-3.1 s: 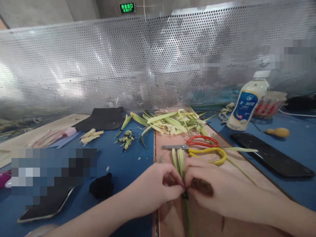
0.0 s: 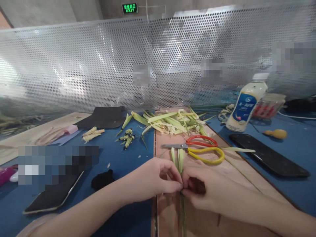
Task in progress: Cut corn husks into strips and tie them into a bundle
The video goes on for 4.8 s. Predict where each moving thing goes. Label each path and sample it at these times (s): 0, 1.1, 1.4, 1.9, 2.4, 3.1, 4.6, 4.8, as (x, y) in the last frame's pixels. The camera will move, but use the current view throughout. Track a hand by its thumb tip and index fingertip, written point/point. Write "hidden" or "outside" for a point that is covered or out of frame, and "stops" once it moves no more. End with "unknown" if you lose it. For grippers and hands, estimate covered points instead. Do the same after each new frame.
bundle of green corn husk strips: (181, 184) (185, 177) (185, 178) stops
short black string: (182, 191) (186, 179) (186, 180) (187, 183) (186, 184) (187, 182) stops
left hand: (182, 189)/(182, 187) (184, 191)/(182, 186) (182, 189)/(181, 186) (183, 189)/(182, 185) (184, 187)/(186, 186) (189, 191)/(184, 188) (186, 188)/(184, 184) (183, 183)/(183, 182)
right hand: (191, 187)/(193, 192) (190, 176)/(194, 181) (194, 178)/(195, 183) (193, 180)/(196, 183) (192, 182)/(195, 185) (189, 179)/(196, 185) (197, 178)/(197, 180) (198, 177)/(196, 180)

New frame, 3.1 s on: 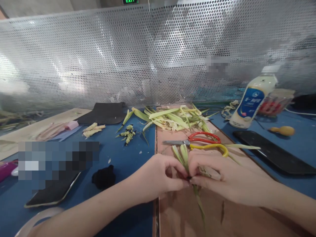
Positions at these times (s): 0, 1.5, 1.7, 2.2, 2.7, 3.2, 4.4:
short black string: (190, 179) (191, 177) (190, 177) (188, 176) (189, 174) (190, 173) (196, 180)
left hand: (192, 187)/(186, 185) (189, 185)/(186, 181) (186, 180)/(186, 179) (186, 179)/(186, 174) (187, 177)/(188, 177) (191, 175)/(190, 176) (193, 176)/(191, 175)
right hand: (191, 176)/(199, 182) (200, 175)/(201, 177) (201, 174)/(199, 177) (198, 175)/(199, 177) (195, 174)/(199, 179) (197, 170)/(200, 176) unknown

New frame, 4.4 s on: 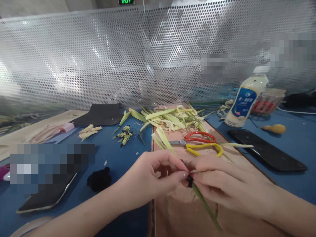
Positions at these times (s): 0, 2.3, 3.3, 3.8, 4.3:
bundle of green corn husk strips: (189, 178) (184, 173) (178, 177) stops
short black string: (190, 180) (182, 172) (180, 187) (178, 184) (176, 181)
left hand: (187, 176)/(186, 175) (183, 172)/(180, 175) (174, 182)/(166, 189) (176, 188)/(171, 193) (172, 180)/(166, 187)

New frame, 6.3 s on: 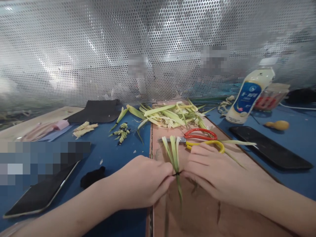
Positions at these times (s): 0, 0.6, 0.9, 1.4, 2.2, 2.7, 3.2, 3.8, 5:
left hand: (172, 179)/(163, 187) (172, 183)/(163, 194) (170, 185)/(163, 192) (168, 181)/(163, 187) (182, 176)/(175, 175) (182, 167)/(171, 162) (182, 172)/(175, 170) (177, 169)/(178, 169) (177, 168)/(174, 163)
right hand: (188, 172)/(192, 177) (194, 181)/(198, 192) (191, 184)/(194, 193) (190, 173)/(196, 188) (184, 168)/(186, 174) (180, 172)/(181, 173) (181, 170)/(179, 174) (183, 166)/(179, 166) (183, 163)/(180, 156)

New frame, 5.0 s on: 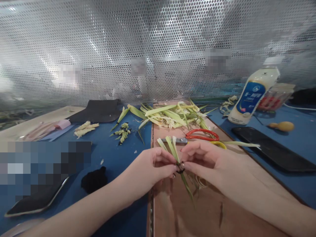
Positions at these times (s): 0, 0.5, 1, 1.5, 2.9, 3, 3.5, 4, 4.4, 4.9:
left hand: (179, 169)/(175, 164) (177, 167)/(177, 165) (180, 167)/(177, 166) (181, 168)/(182, 168) (180, 180)/(183, 179) (180, 180)/(182, 176) (179, 172)/(185, 175) (181, 160)/(179, 165) (181, 154)/(178, 164) (179, 166)/(177, 170)
right hand: (184, 164)/(182, 157) (184, 164)/(180, 157) (185, 167)/(176, 157) (186, 171)/(169, 160) (187, 164)/(181, 167) (187, 162)/(181, 166) (184, 159)/(182, 162) (183, 157)/(184, 165) (186, 167)/(186, 173) (184, 174)/(185, 178)

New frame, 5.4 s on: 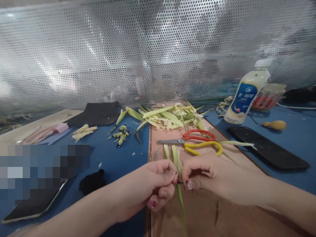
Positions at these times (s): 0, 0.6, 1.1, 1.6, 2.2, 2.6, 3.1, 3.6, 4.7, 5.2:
bundle of green corn husk strips: (179, 180) (181, 180) (178, 175) (178, 170) (179, 173) stops
short black string: (179, 183) (181, 181) (178, 173) (177, 167) (179, 171) (179, 174) (181, 176) stops
left hand: (181, 173)/(173, 181) (183, 171)/(176, 182) (179, 166)/(174, 171) (177, 159)/(172, 164) (180, 160)/(174, 161) (181, 165)/(179, 169) (182, 173)/(184, 173) (182, 176)/(185, 176) (180, 172)/(177, 174) (180, 175)/(176, 177)
right hand: (183, 184)/(186, 190) (181, 170)/(184, 178) (182, 167)/(183, 174) (181, 171)/(179, 172) (179, 165)/(178, 170) (180, 168)/(183, 179) (184, 175)/(188, 180) (184, 176)/(187, 181) (183, 175)/(188, 174) (185, 178)/(189, 179)

